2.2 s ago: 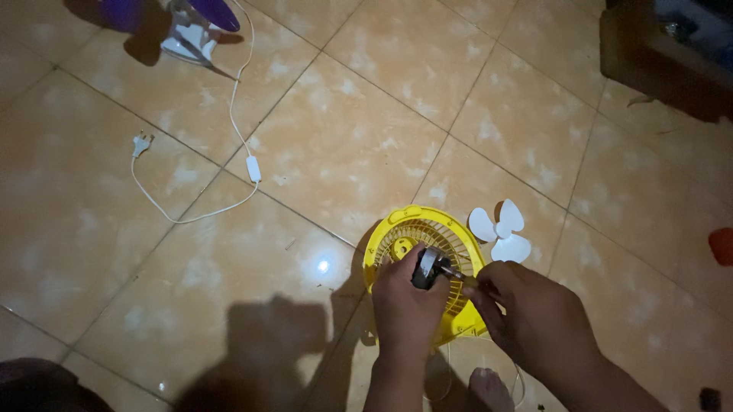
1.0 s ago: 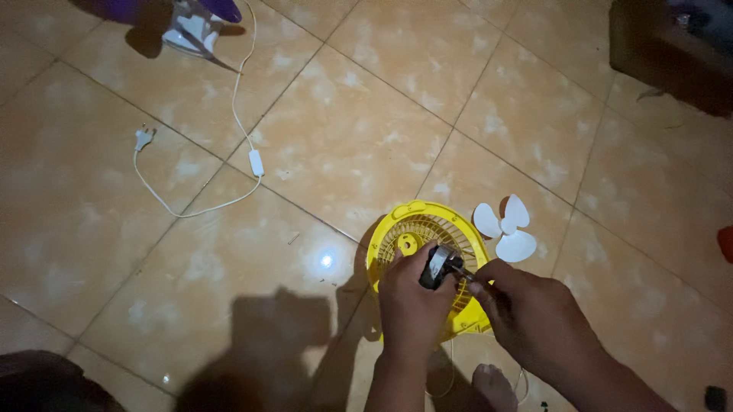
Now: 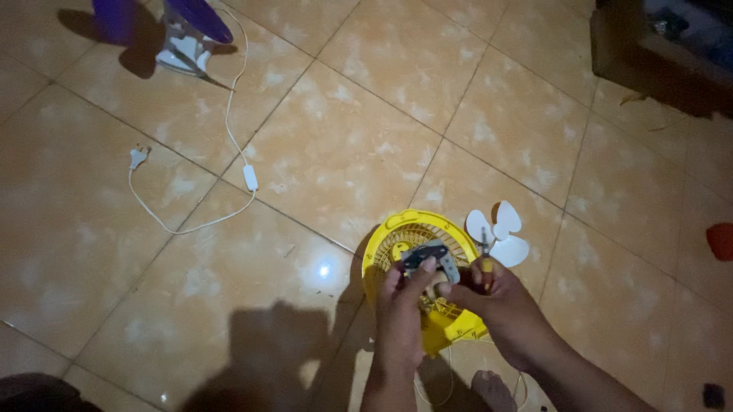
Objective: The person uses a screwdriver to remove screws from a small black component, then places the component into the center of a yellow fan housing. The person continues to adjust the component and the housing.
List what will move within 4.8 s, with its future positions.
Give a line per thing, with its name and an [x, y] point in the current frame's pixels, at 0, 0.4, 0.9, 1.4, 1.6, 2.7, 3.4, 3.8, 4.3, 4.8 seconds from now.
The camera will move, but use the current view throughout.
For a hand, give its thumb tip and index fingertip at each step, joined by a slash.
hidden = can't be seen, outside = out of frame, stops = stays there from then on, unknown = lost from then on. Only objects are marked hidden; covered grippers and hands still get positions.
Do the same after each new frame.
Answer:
small black fan motor: [428, 263] [439, 262] [441, 273] [432, 277] [436, 272] [458, 271] [439, 283] [448, 264] [478, 262] [477, 255]
yellow and red screwdriver: [487, 265] [498, 258] [492, 277] [488, 288] [493, 285] [508, 261] [490, 265] [483, 269] [511, 253] [512, 249]
small round black part: hidden hidden hidden hidden hidden hidden [402, 257] [407, 262] [413, 269] [413, 269]
left hand: [430, 267]/[428, 264] [441, 265]/[437, 252] [403, 255]/[423, 256] [440, 302]/[421, 247] [445, 295]/[424, 248] [426, 261]/[434, 255] [416, 258]/[432, 272] [427, 246]/[437, 261] [388, 269]/[366, 257] [377, 340]/[347, 299]
right hand: [446, 289]/[463, 282] [461, 285]/[485, 282] [461, 301]/[469, 275] [454, 302]/[466, 247] [457, 296]/[474, 266] [470, 284]/[462, 246] [462, 287]/[456, 249] [439, 312]/[464, 250] [462, 283]/[487, 237] [463, 276]/[483, 238]

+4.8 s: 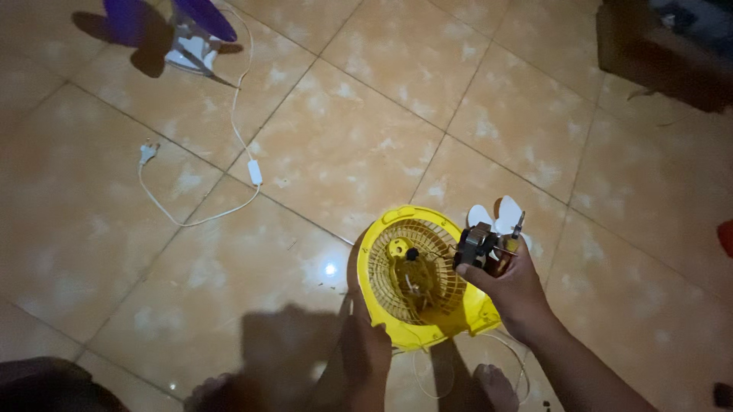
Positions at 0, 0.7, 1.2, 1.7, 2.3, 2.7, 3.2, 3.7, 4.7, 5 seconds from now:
small black fan motor: [478, 248] [459, 267] [465, 278] [465, 270] [439, 287] [426, 290] [423, 286] [429, 286] [422, 289] [416, 294]
yellow and red screwdriver: [512, 243] [497, 267] [507, 281] [505, 275] [466, 292] [444, 294] [444, 289] [451, 290] [444, 294] [438, 291]
yellow fan housing: [418, 275] [423, 292] [418, 287] stops
left hand: [380, 332]/[352, 291] [370, 268]/[370, 250] [405, 280]/[405, 282] [390, 276]/[395, 276] [386, 265]/[388, 273] [386, 265]/[384, 275] [396, 273]/[387, 250] [388, 290]/[386, 282] [394, 290]/[394, 279] [395, 285]/[396, 276]
right hand: [463, 269]/[484, 232] [449, 291]/[468, 261] [461, 301]/[476, 272] [459, 292]/[473, 264] [428, 303]/[450, 290] [415, 304]/[435, 289] [413, 305]/[430, 294] [418, 303]/[444, 291] [412, 306]/[437, 296] [407, 306]/[430, 296]

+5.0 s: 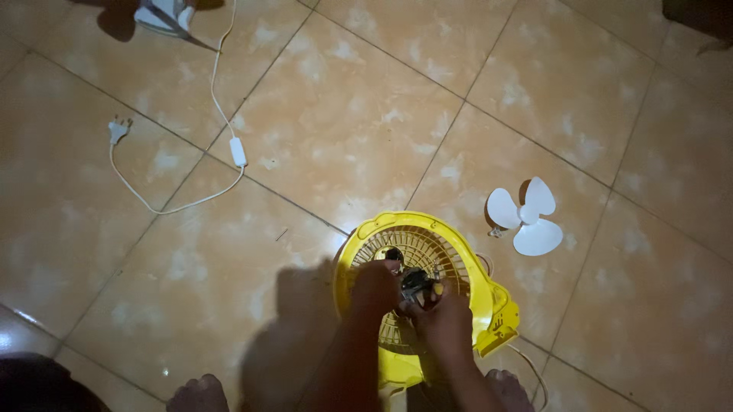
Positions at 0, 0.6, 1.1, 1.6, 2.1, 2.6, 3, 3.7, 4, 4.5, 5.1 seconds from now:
small black fan motor: [416, 287] [404, 284] [398, 287] [404, 281] [401, 281] [409, 281] [411, 277] [411, 282] stops
yellow and red screwdriver: [439, 288] [421, 290] [413, 291] [417, 286] [418, 283] [462, 267] [440, 277] hidden hidden hidden hidden
left hand: [394, 275]/[396, 263] [209, 389]/[204, 388] [219, 383]/[211, 382] [383, 296]/[382, 277] [393, 297]/[382, 274] [392, 292]/[388, 261] [381, 273]/[389, 248] [355, 279]/[345, 237] [359, 280]/[341, 240] [357, 285]/[339, 248] [358, 280]/[342, 241]
right hand: [403, 304]/[429, 292] [402, 296]/[411, 288] [398, 309]/[407, 291] [398, 300]/[416, 290] [407, 295]/[417, 281] [436, 273]/[440, 279] [424, 289]/[425, 258] [429, 308]/[414, 259] [418, 310]/[409, 258] [422, 317]/[406, 261] [427, 315]/[412, 263]

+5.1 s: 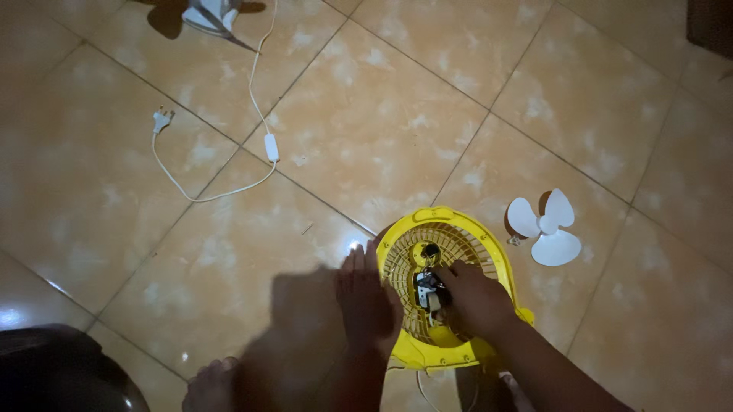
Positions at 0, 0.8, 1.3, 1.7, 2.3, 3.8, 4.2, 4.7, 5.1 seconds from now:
yellow and red screwdriver: hidden hidden hidden [464, 261] [477, 275] [462, 277] hidden hidden hidden
left hand: [382, 280]/[370, 240] [415, 300]/[399, 282] [415, 283]/[406, 274] [438, 244]/[440, 232] [422, 252]/[421, 251] [417, 262]/[418, 261] [422, 258]/[418, 258] [417, 262]/[418, 263] [418, 260]/[417, 266]
right hand: [445, 320]/[433, 268] [437, 321]/[447, 307] [444, 271]/[459, 273] [450, 268]/[439, 248] [459, 271]/[453, 264] [449, 278]/[446, 261] [444, 270]/[440, 246] [449, 258]/[444, 246] [441, 254]/[441, 252]

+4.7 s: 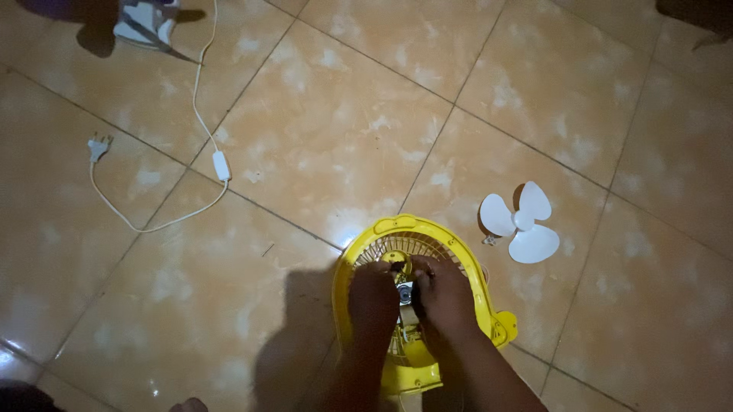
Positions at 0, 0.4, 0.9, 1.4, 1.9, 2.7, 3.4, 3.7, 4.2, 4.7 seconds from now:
yellow and red screwdriver: hidden hidden hidden hidden hidden hidden [442, 288] [450, 284] [437, 304] [444, 300]
left hand: [389, 274]/[390, 275] [388, 272]/[389, 278] [386, 273]/[386, 277] [388, 278]/[389, 276] [388, 282]/[384, 270] [390, 282]/[390, 264] [381, 291]/[383, 265] [291, 280]/[294, 274] [309, 304]/[309, 297] [309, 294]/[308, 297]
right hand: [418, 269]/[413, 256] [410, 265]/[411, 262] [402, 271]/[399, 260] [408, 271]/[404, 271] [402, 287]/[394, 268] [411, 314]/[397, 268] [430, 293]/[439, 264] [435, 288]/[441, 261] [427, 312]/[431, 295] [435, 313]/[439, 290]

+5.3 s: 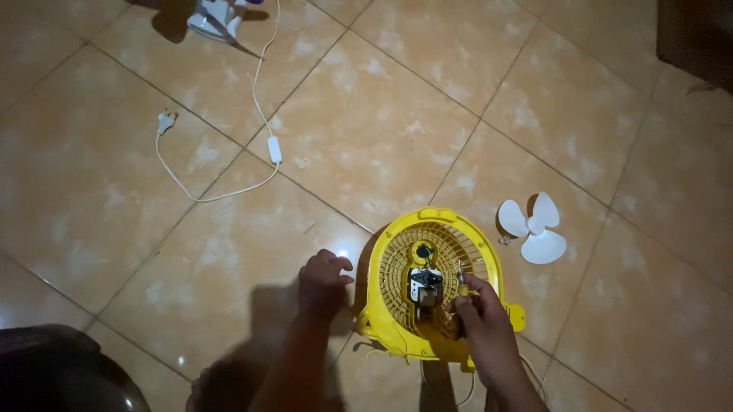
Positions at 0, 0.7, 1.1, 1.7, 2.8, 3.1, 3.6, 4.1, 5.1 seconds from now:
yellow and red screwdriver: [463, 290] [453, 291] [461, 294] [517, 255] [531, 256] [530, 258] [530, 262] [532, 255] [488, 277]
left hand: [352, 278]/[348, 269] [361, 267]/[356, 269] [344, 236]/[343, 234] [464, 203]/[472, 200] [495, 210]/[483, 174] [495, 223]/[490, 197] [481, 232]/[489, 220] [476, 231]/[484, 195] [429, 255]/[431, 252]
right hand: [461, 300]/[462, 280] [450, 302]/[450, 284] [445, 295]/[451, 282] [531, 273]/[533, 247] [537, 278]/[549, 256] [535, 282]/[549, 261] [540, 286]/[546, 264] [539, 277]/[548, 257] [495, 288]/[499, 277]

